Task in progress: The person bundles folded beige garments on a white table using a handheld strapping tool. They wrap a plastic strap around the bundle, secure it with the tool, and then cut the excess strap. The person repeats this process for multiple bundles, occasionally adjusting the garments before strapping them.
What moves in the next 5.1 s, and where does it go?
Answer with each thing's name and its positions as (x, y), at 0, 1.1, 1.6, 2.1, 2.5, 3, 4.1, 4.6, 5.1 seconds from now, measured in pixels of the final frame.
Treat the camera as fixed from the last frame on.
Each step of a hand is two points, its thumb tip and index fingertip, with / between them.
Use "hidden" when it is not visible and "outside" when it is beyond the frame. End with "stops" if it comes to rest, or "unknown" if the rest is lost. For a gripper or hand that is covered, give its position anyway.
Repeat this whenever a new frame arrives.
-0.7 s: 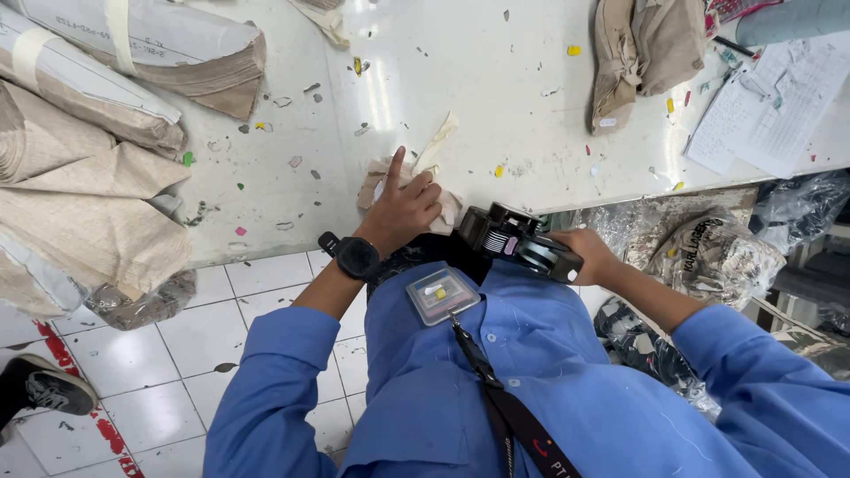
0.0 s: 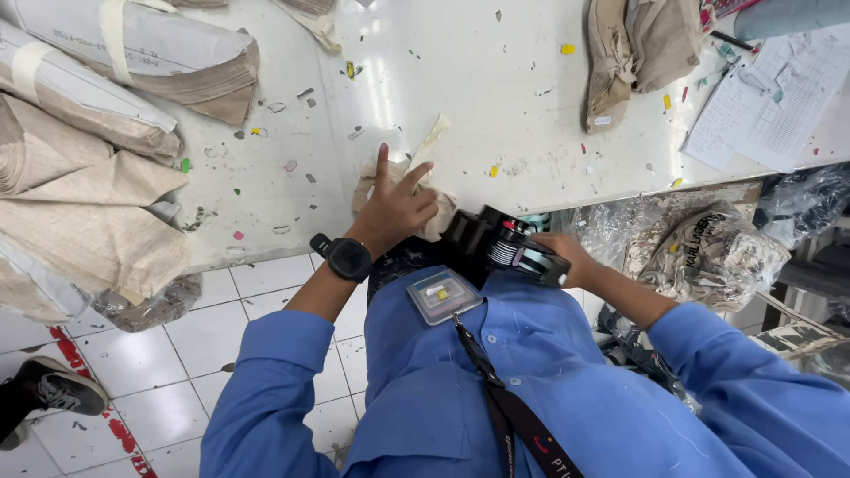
black handheld labeling gun: (506, 246) (499, 240) (492, 239) (509, 244) (510, 244) (501, 243) (504, 136) (513, 140) (513, 140)
left hand: (429, 192)/(425, 206) (429, 197)/(420, 207) (432, 193)/(422, 202) (422, 191)/(421, 204) (426, 196)/(425, 204) (425, 198)/(417, 206) (409, 204)/(418, 207) (438, 226)/(418, 207) (417, 219)/(412, 199)
right hand: (525, 276)/(523, 249) (522, 276)/(517, 243) (517, 274)/(523, 251) (533, 279)/(538, 253) (526, 280)/(526, 255) (522, 290)/(509, 244) (511, 189)/(553, 151) (450, 214)/(445, 183) (442, 216)/(445, 197)

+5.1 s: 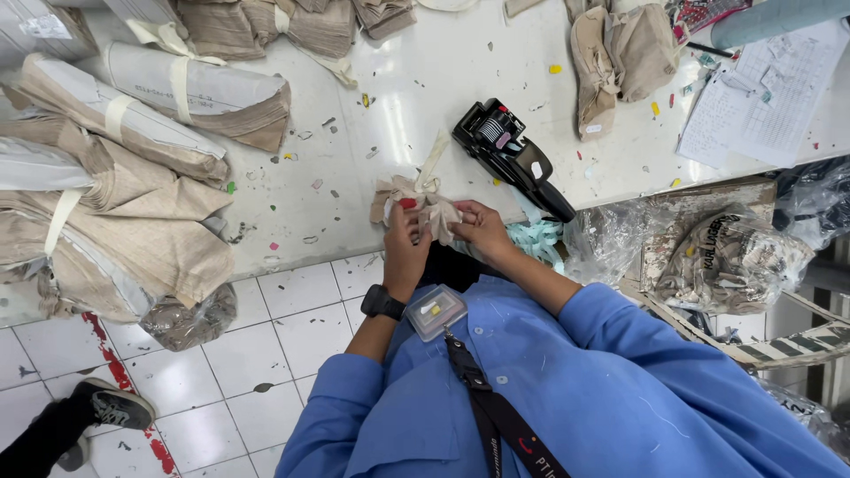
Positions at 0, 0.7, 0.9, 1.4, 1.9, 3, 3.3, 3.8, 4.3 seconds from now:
small tied beige fabric bundle: (416, 204) (417, 203) (416, 201) (414, 199) (413, 199) (405, 188) stops
left hand: (426, 222)/(420, 206) (429, 217)/(429, 214) (425, 218)/(429, 214) (413, 209)/(422, 208) (433, 223)/(430, 225) (404, 200)/(403, 200) (423, 220)/(418, 219) (417, 212)/(415, 212) (382, 196)/(372, 190)
right hand: (450, 222)/(452, 206) (458, 216)/(461, 200) (459, 222)/(460, 204) (449, 230)/(444, 214) (456, 228)/(452, 224) (449, 221)/(451, 197) (458, 218)/(459, 211) (434, 224)/(438, 221) (454, 215)/(456, 206)

